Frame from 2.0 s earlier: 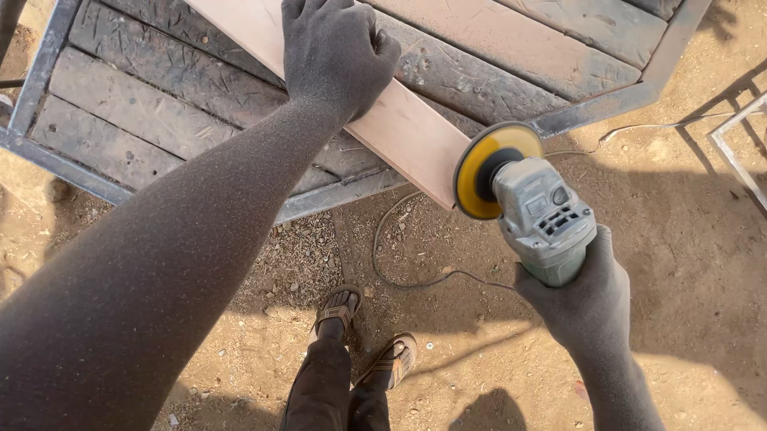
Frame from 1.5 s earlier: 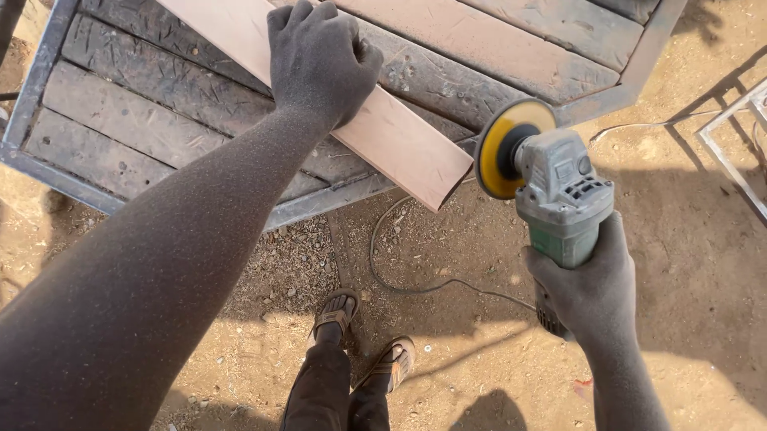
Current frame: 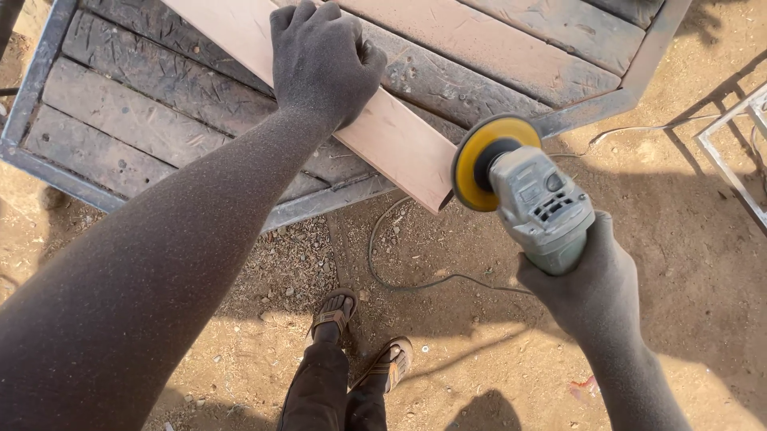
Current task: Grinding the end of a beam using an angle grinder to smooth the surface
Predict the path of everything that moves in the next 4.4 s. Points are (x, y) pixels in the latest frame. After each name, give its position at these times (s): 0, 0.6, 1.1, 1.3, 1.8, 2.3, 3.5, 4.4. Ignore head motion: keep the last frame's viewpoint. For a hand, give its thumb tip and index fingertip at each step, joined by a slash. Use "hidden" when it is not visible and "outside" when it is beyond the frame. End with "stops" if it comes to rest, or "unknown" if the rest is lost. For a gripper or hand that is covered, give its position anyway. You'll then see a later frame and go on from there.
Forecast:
pale wooden beam: (336, 102) (329, 102) (323, 89) (320, 84) (311, 74) (313, 77) (304, 69) (293, 60)
green angle grinder with yellow disc: (542, 211) (545, 211) (566, 241) (507, 283) (504, 267) (523, 213) (505, 230) (450, 372)
left hand: (371, 46)/(354, 57) (371, 49)/(355, 63) (368, 47)/(354, 59) (367, 47)/(354, 57) (367, 49)/(353, 57) (369, 48)/(354, 56) (366, 48)/(352, 57) (414, 214)/(425, 115)
right hand: (524, 261)/(578, 240) (528, 259)/(578, 228) (534, 286)/(566, 244) (501, 338)/(535, 302) (501, 318)/(539, 288) (503, 263)/(555, 252) (488, 275)/(537, 247) (419, 398)/(450, 373)

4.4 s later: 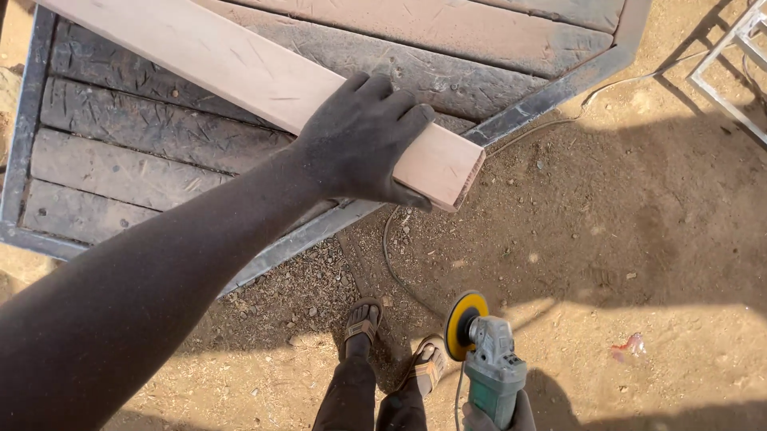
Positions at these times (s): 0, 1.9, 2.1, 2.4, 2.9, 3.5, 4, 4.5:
pale wooden beam: (276, 86) (342, 118) (350, 119) (348, 115) (339, 115) (346, 112) stops
green angle grinder with yellow disc: (493, 369) (542, 219) (565, 206) (562, 206) (548, 208) (538, 211) (528, 232) (571, 232)
left hand: (429, 219)/(421, 115) (387, 26)/(355, 64) (383, 30)/(353, 67) (350, 20)/(336, 57) (349, 13)/(338, 58) (353, 12)/(340, 58) (347, 25)/(337, 53) (344, 28)/(337, 55)
right hand: (468, 402)/(493, 369) (512, 267)/(557, 247) (536, 244)/(584, 244) (529, 250)/(561, 210) (523, 251)/(563, 221) (521, 267)/(573, 243) (514, 286)/(565, 264) (543, 281)/(591, 261)

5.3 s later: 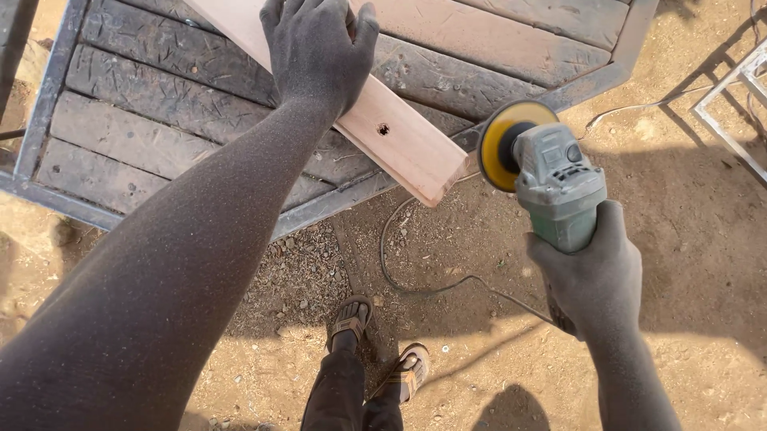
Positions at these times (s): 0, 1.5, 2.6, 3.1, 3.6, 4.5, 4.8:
pale wooden beam: (342, 93) (297, 92) (352, 65) (347, 83) (349, 87) stops
green angle grinder with yellow disc: (560, 194) (521, 321) (463, 342) (482, 352) (565, 204) (550, 175) (552, 172)
left hand: (371, 8)/(350, 42) (334, 49)/(315, 72) (463, 45)/(408, 60) (405, 30)/(377, 57) unknown
right hand: (532, 238)/(584, 236) (499, 341)/(508, 334) (440, 367)/(455, 354) (453, 372)/(474, 358) (524, 233)/(551, 211) (520, 208)/(543, 183) (522, 210)/(549, 184)

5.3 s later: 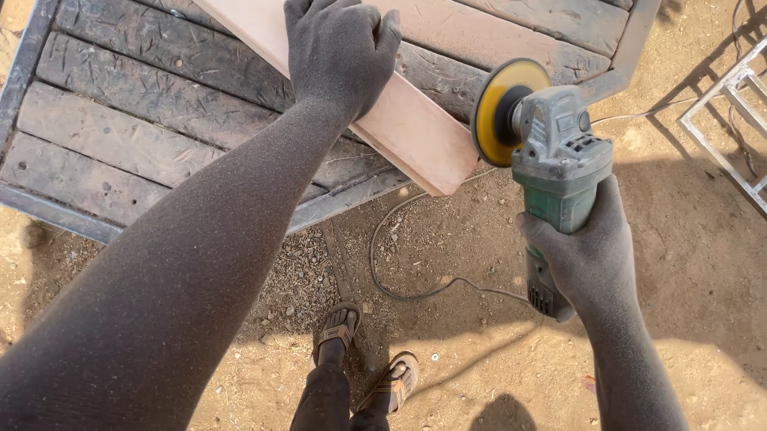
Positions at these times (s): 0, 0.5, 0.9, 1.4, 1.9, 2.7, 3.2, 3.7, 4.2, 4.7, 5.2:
pale wooden beam: (348, 86) (356, 93) (355, 97) (353, 97) (351, 97) (343, 82) (353, 83) (344, 72) (340, 77) (335, 67) (328, 58)
green angle grinder with yellow disc: (558, 177) (557, 181) (541, 190) (546, 195) (526, 210) (574, 194) (571, 178) (566, 184) (548, 199) (519, 253) (508, 282)
left hand: (395, 13)/(372, 53) (392, 12)/(367, 52) (381, 22)/(364, 47) unknown
right hand: (524, 222)/(560, 185) (523, 226)/(569, 200) (514, 238)/(563, 213) (517, 245)/(567, 219) (515, 257)/(569, 235) (540, 232)/(584, 207) (540, 225)/(595, 212) (534, 225)/(575, 205) (519, 245)/(567, 227) (503, 301)/(538, 275) (494, 326)/(510, 278)

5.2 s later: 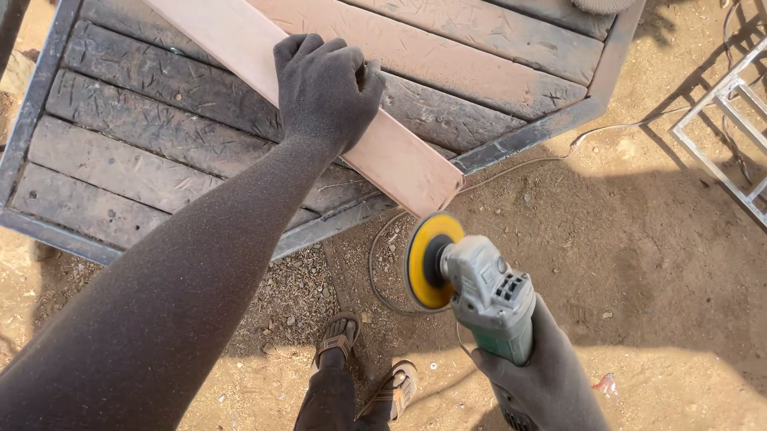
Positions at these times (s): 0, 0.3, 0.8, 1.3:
pale wooden beam: (318, 98) (319, 99) (318, 99) (327, 111)
green angle grinder with yellow disc: (493, 305) (505, 278) (522, 273) (510, 245)
right hand: (478, 349)/(494, 301) (482, 326)/(501, 277) (497, 309)/(515, 275) (488, 286)/(530, 265)

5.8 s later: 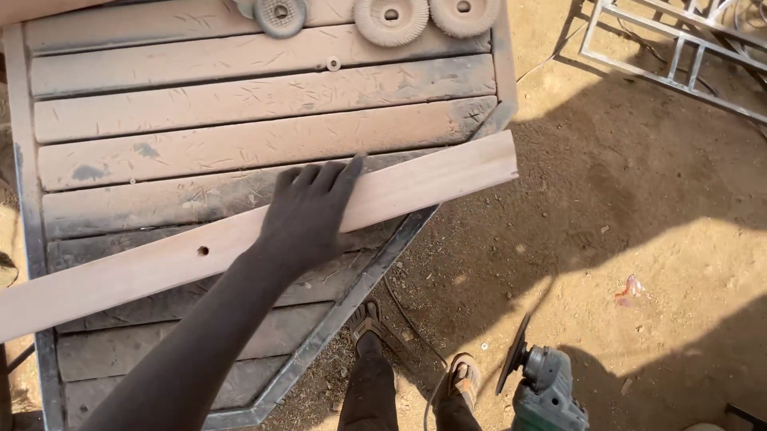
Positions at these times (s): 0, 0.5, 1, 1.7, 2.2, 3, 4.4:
pale wooden beam: (261, 232) (358, 296) (374, 297) (371, 299) (381, 298) (381, 332) (386, 345)
green angle grinder with yellow disc: hidden (582, 426) (569, 334) (563, 326) (566, 322) (562, 369) (557, 331)
left hand: (361, 245)/(361, 165) (461, 225)/(432, 256) (440, 212)/(425, 248) (436, 217)/(427, 253) (453, 225)/(435, 252) (459, 257)/(434, 291) (475, 263)/(447, 291)

